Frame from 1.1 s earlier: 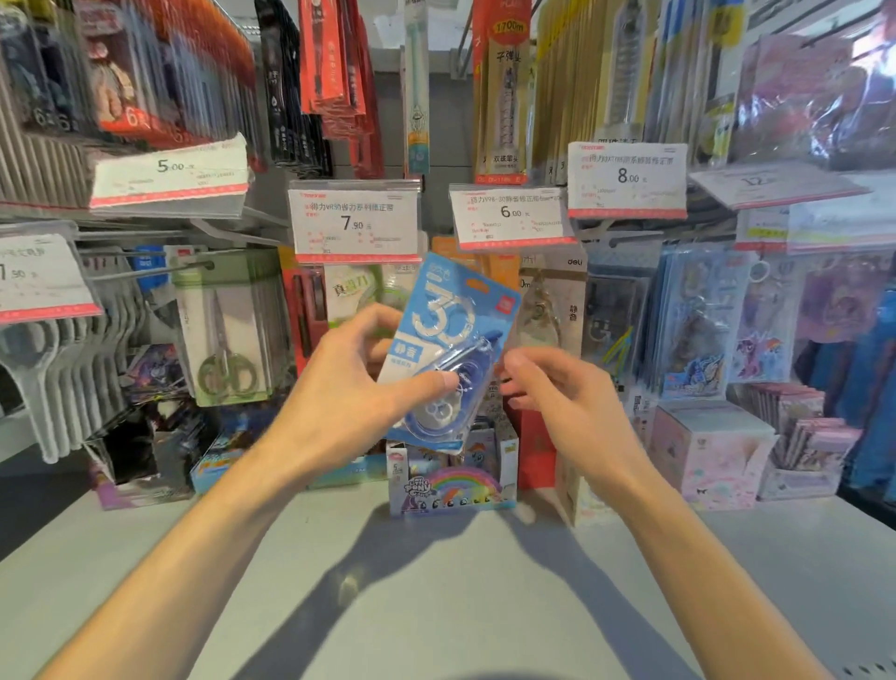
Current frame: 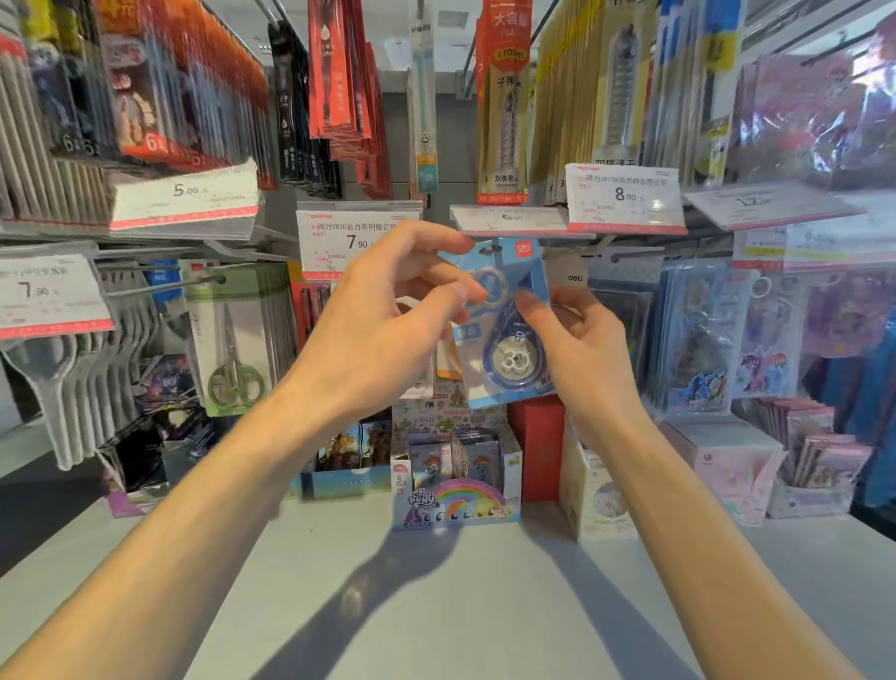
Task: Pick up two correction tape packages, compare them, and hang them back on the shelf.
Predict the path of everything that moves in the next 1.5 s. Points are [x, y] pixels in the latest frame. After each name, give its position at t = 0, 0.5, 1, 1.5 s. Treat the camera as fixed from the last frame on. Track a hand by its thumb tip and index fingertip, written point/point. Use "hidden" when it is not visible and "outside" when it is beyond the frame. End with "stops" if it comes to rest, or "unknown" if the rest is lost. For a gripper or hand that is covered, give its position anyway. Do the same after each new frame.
blue correction tape package: [501, 322] [480, 320] stops
left hand: [456, 287]/[468, 253] [417, 340]/[419, 328] [398, 333]/[336, 291] [397, 333]/[337, 297]
right hand: [522, 289]/[533, 288] [493, 322]/[514, 315] [471, 344]/[499, 322] [478, 333]/[505, 325]

